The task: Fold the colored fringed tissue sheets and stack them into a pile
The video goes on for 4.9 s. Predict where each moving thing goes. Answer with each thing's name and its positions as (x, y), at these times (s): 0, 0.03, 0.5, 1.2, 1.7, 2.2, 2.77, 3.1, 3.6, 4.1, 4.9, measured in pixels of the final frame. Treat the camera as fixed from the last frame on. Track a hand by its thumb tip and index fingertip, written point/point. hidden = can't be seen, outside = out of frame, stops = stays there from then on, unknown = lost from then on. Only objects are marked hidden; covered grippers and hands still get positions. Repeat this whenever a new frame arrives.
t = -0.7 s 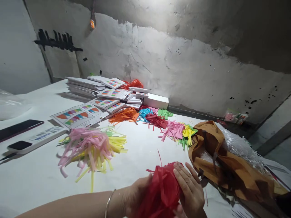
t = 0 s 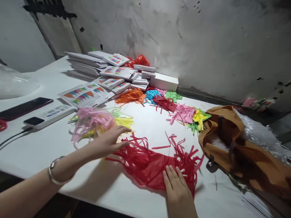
red fringed tissue sheet: (155, 168) (154, 168) (152, 169) (156, 172) (157, 175) (160, 172) (158, 170) (156, 169) (159, 172) (158, 171) (159, 176)
left hand: (131, 144)/(134, 138) (132, 147)/(136, 140) (136, 161)/(145, 154) (142, 183)/(150, 186) (135, 176)/(144, 163) (150, 168)/(147, 176) (151, 164)/(150, 166) (153, 175)/(151, 180) (149, 165)/(146, 171) (152, 169)/(153, 168) (149, 169)/(148, 173)
right hand: (172, 184)/(164, 173) (169, 185)/(161, 173) (164, 192)/(159, 178) (165, 200)/(157, 189) (165, 200)/(158, 190) (170, 172)/(167, 177) (168, 181)/(159, 176) (165, 180)/(159, 176) (170, 168)/(172, 175) (163, 174)/(157, 175) (169, 174)/(167, 175)

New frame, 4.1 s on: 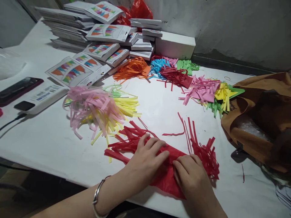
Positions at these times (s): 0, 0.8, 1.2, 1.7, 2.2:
red fringed tissue sheet: (171, 161) (172, 165) (169, 165) (170, 168) (173, 168)
left hand: (164, 157)/(165, 156) (161, 156)/(159, 159) (165, 163)/(163, 166) (163, 163)/(162, 168) (169, 167)/(165, 168)
right hand: (178, 166)/(170, 165) (185, 165)/(182, 165) (173, 167)/(168, 168) (187, 174)/(178, 172) (183, 171)/(177, 170)

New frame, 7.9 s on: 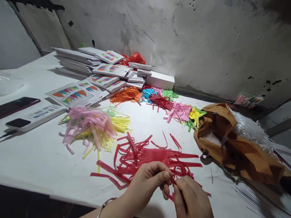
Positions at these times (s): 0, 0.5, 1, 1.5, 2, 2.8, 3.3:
red fringed tissue sheet: (173, 180) (171, 182) (170, 181) (168, 182) (168, 183) (165, 184) (163, 183)
left hand: (173, 173)/(170, 180) (171, 173)/(167, 184) (171, 176)/(168, 179) (166, 178)/(165, 186) (170, 179)/(168, 184) (161, 179)/(160, 186) (159, 178)/(158, 185)

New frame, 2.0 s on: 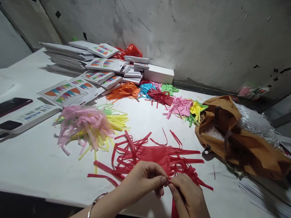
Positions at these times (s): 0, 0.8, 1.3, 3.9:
red fringed tissue sheet: (168, 180) (165, 182) (163, 181) (95, 123)
red fringed tissue sheet: (154, 156) (154, 156) (154, 156) (157, 164)
left hand: (169, 180)/(167, 184) (160, 180)/(159, 187) (158, 178)/(158, 185) (148, 178)/(157, 175)
right hand: (172, 187)/(168, 190) (167, 185)/(165, 179) (166, 185)/(161, 183) (181, 183)/(182, 170)

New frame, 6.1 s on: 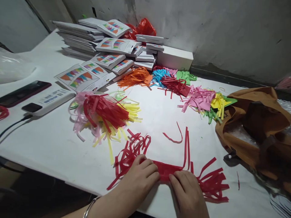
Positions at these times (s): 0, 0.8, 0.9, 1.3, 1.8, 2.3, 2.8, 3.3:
left hand: (158, 177)/(157, 182) (154, 159)/(152, 163) (158, 165)/(156, 163) (156, 169)/(152, 174) (154, 165)/(154, 168) (157, 168)/(157, 172) (155, 167)/(154, 173) (159, 173)/(155, 177)
right hand: (174, 184)/(169, 177) (174, 175)/(167, 170) (173, 176)/(165, 174) (175, 175)/(169, 176) (176, 170)/(171, 171) (165, 172)/(160, 176) (175, 175)/(171, 177) (172, 176)/(165, 176)

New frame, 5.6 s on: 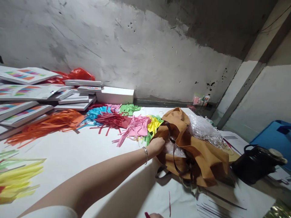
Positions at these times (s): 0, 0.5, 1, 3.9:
left hand: (170, 146)/(168, 143) (158, 165)/(158, 164) outside outside

